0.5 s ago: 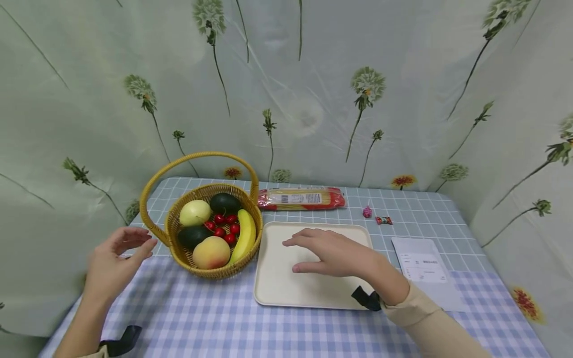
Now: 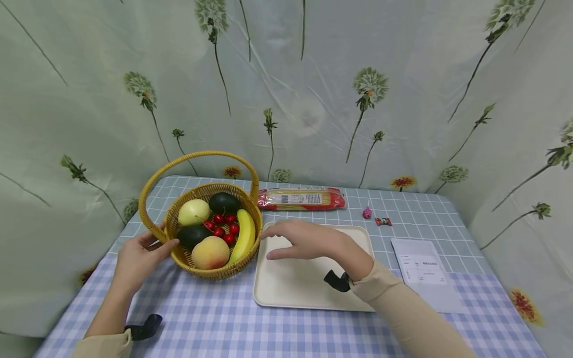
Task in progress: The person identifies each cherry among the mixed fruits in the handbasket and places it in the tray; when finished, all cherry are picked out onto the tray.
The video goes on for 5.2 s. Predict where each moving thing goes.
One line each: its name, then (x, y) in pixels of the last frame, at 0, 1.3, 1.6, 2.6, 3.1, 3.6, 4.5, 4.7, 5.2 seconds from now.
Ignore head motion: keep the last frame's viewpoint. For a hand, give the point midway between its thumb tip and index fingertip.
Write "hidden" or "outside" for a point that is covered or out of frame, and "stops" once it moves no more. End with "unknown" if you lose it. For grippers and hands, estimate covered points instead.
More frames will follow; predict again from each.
red cherry: (230, 218) hidden hidden hidden hidden (221, 211) (263, 209) (273, 213) (285, 230)
right hand: (260, 249) (217, 222) (218, 223) (221, 232) (214, 223) (214, 217) (253, 216) (264, 220) (277, 234)

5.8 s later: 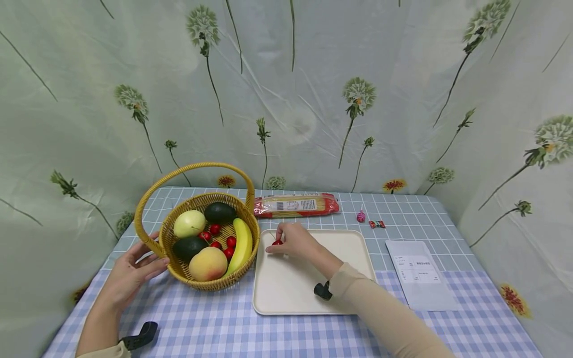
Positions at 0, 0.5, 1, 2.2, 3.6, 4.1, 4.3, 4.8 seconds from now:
right hand: (269, 248) (270, 250) (278, 250) (266, 245) (220, 242) (221, 247) (223, 247) (225, 245)

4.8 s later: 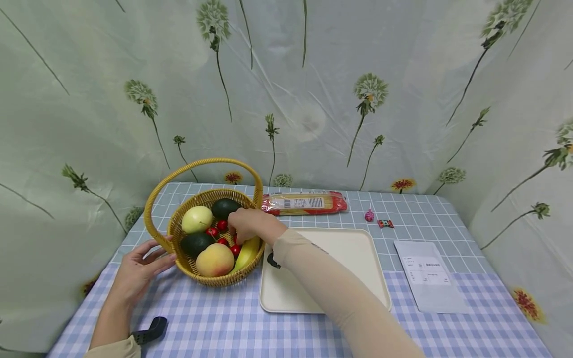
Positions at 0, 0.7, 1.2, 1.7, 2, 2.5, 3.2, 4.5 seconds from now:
red cherry: hidden (238, 235) (241, 237) (245, 236) (251, 233) (282, 231) (297, 240) (293, 247)
right hand: (232, 242) (231, 241) (238, 242) (237, 243) (244, 239) (276, 237) (291, 244) (284, 231)

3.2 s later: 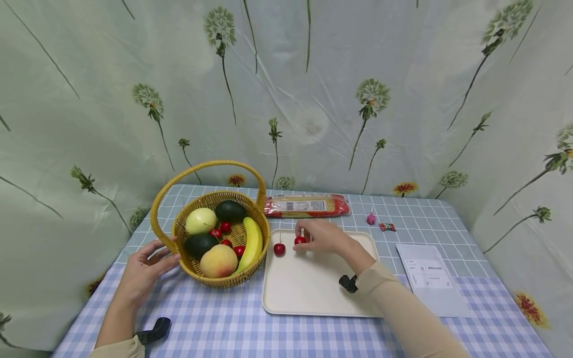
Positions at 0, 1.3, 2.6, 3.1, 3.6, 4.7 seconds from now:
right hand: (294, 246) (287, 233) (217, 229) (216, 225) (215, 232) (224, 241)

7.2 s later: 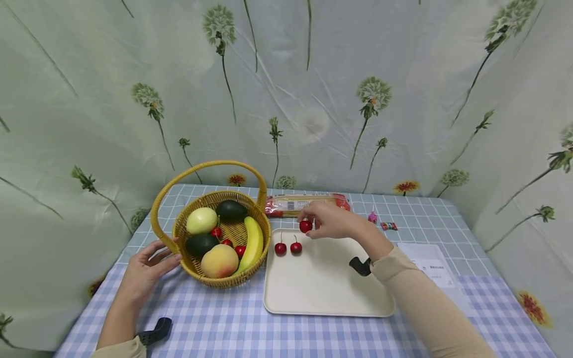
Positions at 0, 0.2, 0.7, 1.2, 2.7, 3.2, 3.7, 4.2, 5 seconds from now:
red cherry: (305, 226) (310, 232) (314, 242) stops
right hand: (301, 230) (306, 236) (310, 247) (308, 252) (310, 252) (309, 249) (294, 233) (243, 232) (205, 233)

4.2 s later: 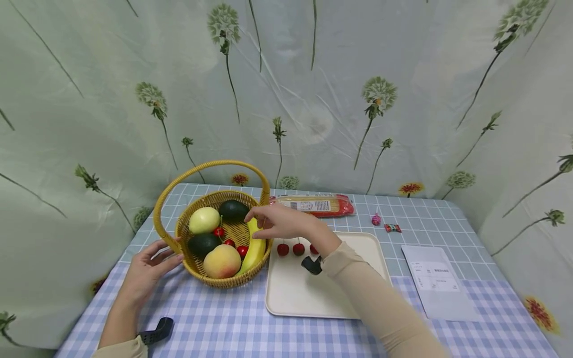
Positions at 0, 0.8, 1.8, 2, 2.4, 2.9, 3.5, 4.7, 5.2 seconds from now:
red cherry: (219, 233) (219, 233) (231, 232) (230, 233) hidden hidden hidden hidden hidden
right hand: (246, 232) (207, 233) (227, 226) (222, 226) (221, 235) (220, 235) (224, 241) (231, 241) (231, 239)

